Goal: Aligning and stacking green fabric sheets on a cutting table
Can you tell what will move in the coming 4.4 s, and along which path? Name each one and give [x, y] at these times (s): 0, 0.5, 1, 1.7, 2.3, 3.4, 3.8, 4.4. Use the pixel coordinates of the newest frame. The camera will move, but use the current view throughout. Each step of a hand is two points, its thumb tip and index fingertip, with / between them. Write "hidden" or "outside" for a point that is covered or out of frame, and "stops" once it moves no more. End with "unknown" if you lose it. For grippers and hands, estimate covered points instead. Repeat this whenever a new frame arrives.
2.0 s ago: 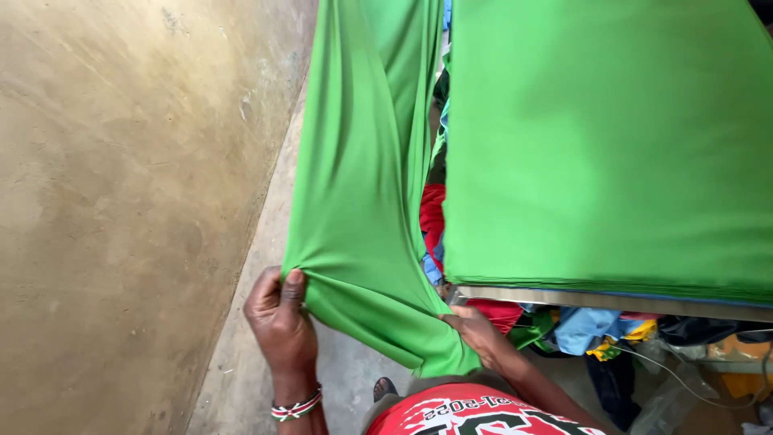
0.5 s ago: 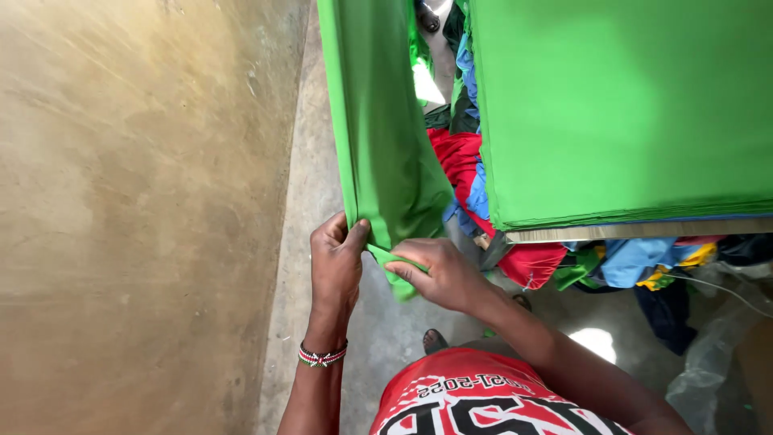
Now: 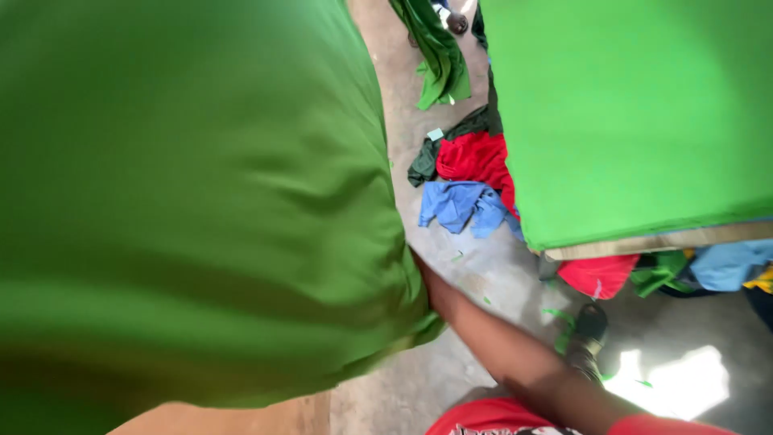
green fabric sheet: [205, 193] [272, 180] [400, 190] [413, 148] [401, 160] [413, 193] [398, 215] [401, 228]
right hand: [398, 237]/[391, 246] [469, 258]/[463, 249] [441, 248]/[445, 241] [444, 242]/[471, 245] [466, 242]/[470, 240] [455, 296]/[451, 292] [449, 315]/[442, 310] [442, 325]/[435, 323]

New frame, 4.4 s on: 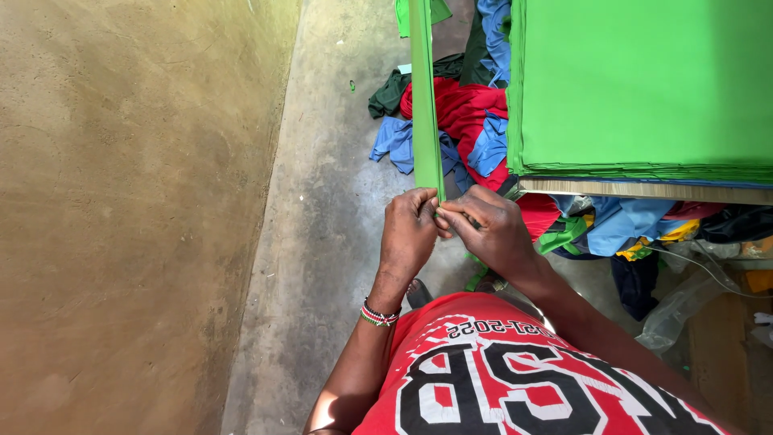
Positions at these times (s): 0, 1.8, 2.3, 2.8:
green fabric sheet: [424, 103] [303, 19] outside outside
right hand: [445, 209]/[440, 205] [494, 187]/[484, 184] outside outside

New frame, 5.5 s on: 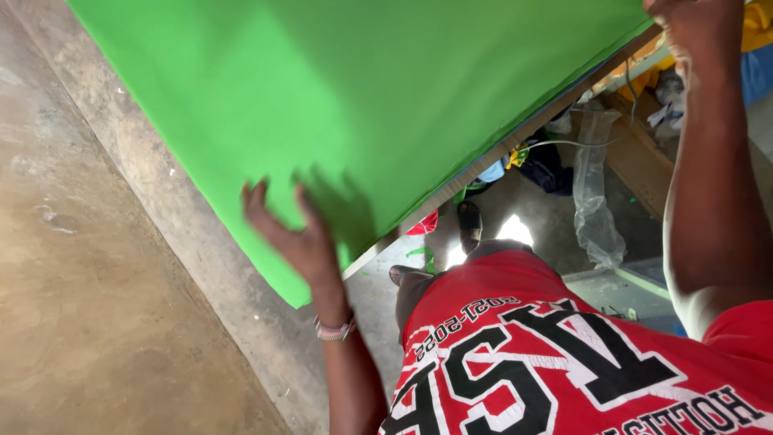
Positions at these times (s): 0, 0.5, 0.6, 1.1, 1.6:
green fabric sheet: [326, 109] [276, 20] outside outside outside
left hand: [302, 186]/[264, 182] [569, 30]/outside [582, 31]/outside [618, 18]/outside [621, 10]/outside
right hand: [690, 4]/outside outside outside outside outside

